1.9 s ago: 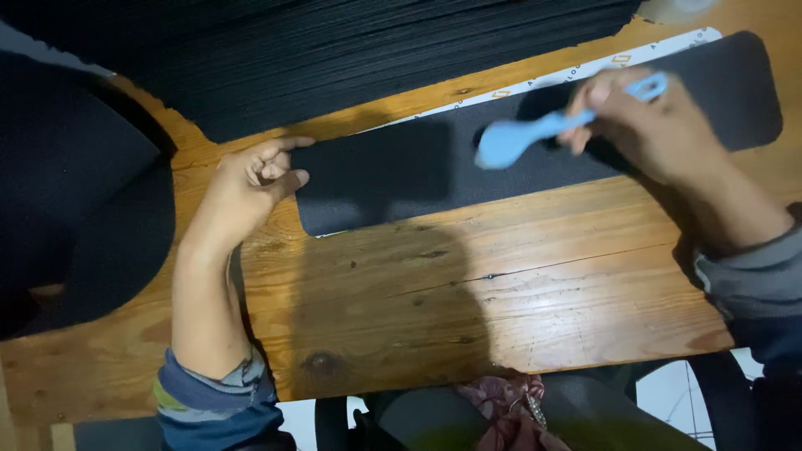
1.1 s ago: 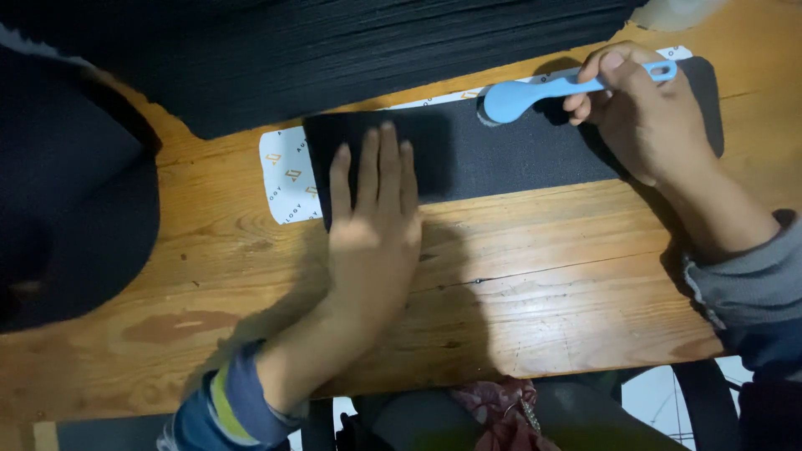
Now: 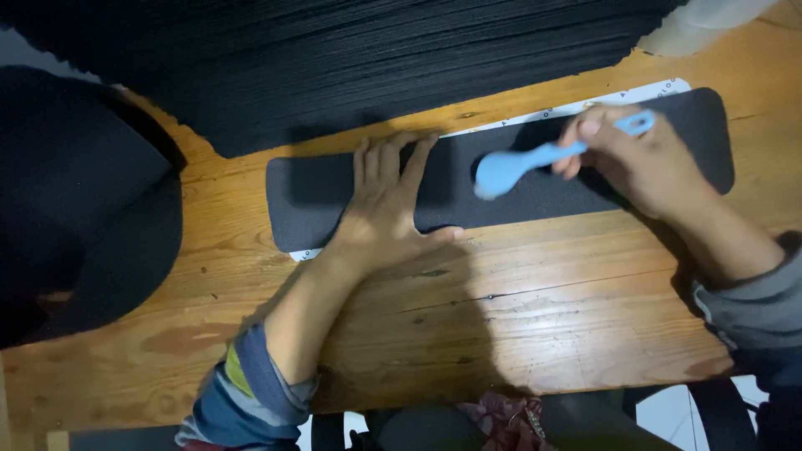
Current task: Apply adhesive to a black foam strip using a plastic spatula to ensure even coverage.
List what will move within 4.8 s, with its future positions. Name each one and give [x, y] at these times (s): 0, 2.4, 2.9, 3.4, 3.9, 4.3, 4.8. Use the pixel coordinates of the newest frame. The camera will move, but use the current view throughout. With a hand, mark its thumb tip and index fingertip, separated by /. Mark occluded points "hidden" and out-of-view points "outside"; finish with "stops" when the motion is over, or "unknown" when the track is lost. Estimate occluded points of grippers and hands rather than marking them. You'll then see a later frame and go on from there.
light blue plastic spatula: [558, 152] [698, 79] [670, 84] [678, 79] [703, 62] [729, 82] [679, 94]
black foam strip: [501, 175] [462, 195] [464, 194] [464, 193] [465, 193] [465, 190] [471, 185]
white printed backing strip: [501, 124] [470, 141] [473, 140] [474, 140] [474, 140] [486, 134] [536, 116]
left hand: [464, 234]/[432, 134] [429, 256]/[401, 154] [426, 257]/[402, 159] [426, 257]/[399, 158] [427, 257]/[403, 158] [426, 256]/[394, 156] [427, 255]/[396, 154]
right hand: [583, 125]/[564, 148] [783, 35]/[736, 65] [706, 44]/[684, 96] [723, 45]/[694, 68] [703, 70]/[718, 48] [674, 98]/[676, 70] [637, 119]/[663, 84]

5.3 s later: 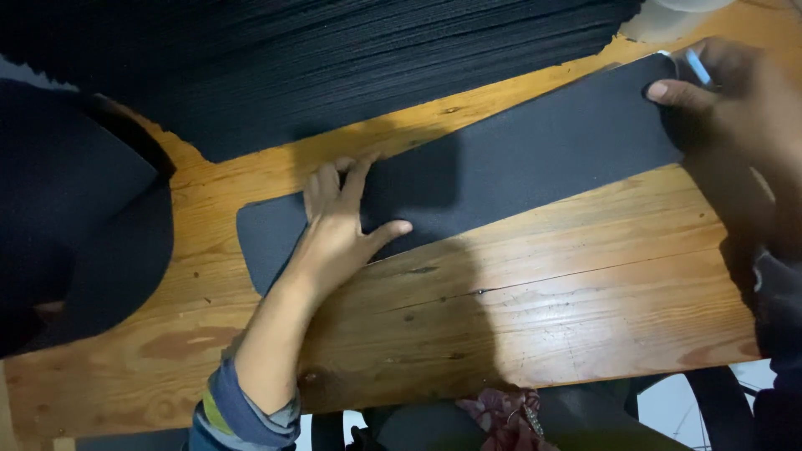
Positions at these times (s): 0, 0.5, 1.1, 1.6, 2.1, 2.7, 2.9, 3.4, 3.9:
light blue plastic spatula: [697, 66] [738, 43] [781, 34] hidden hidden [775, 50] [775, 46] hidden hidden
black foam strip: [466, 179] [489, 171] [512, 156] [509, 116] [501, 123] [490, 145] [490, 142] [493, 141] [497, 142]
white printed backing strip: hidden hidden [477, 235] [503, 100] [489, 74] hidden hidden hidden [469, 94]
left hand: [411, 226]/[379, 154] [378, 199]/[363, 166] [357, 223]/[345, 187] [293, 184]/[275, 181] [285, 188]/[270, 181] [279, 187]/[237, 204] [280, 185]/[235, 202] [280, 187]/[276, 185] [284, 185]/[270, 145]
right hand: [652, 91]/[667, 77] [676, 65]/[697, 58] [712, 50]/[729, 23] [694, 47]/[710, 52] [739, 41]/[743, 13] [701, 84]/[693, 75] [704, 72]/[710, 75] [739, 132]/[721, 75] [705, 82]/[677, 70]

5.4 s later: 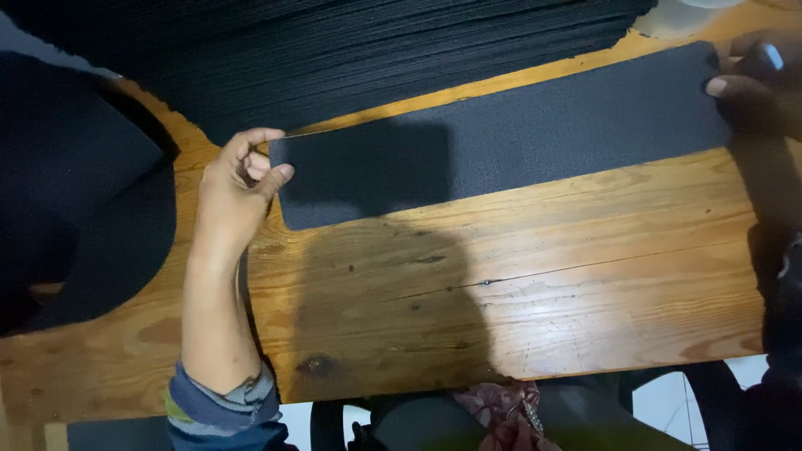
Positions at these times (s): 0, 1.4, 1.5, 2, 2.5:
light blue plastic spatula: [771, 56] [775, 56] [777, 56] [758, 67] [725, 84]
black foam strip: [499, 142] [495, 143] [495, 147] [485, 153] [462, 172]
left hand: [288, 169]/[282, 137] [287, 171]/[283, 159] [288, 174]/[287, 162] [278, 181]/[272, 150] [469, 239]/[452, 145]
right hand: [713, 88]/[705, 82] [710, 85]/[717, 51] [710, 89]/[721, 54] [697, 96]/[705, 72] [671, 116]/[680, 84]

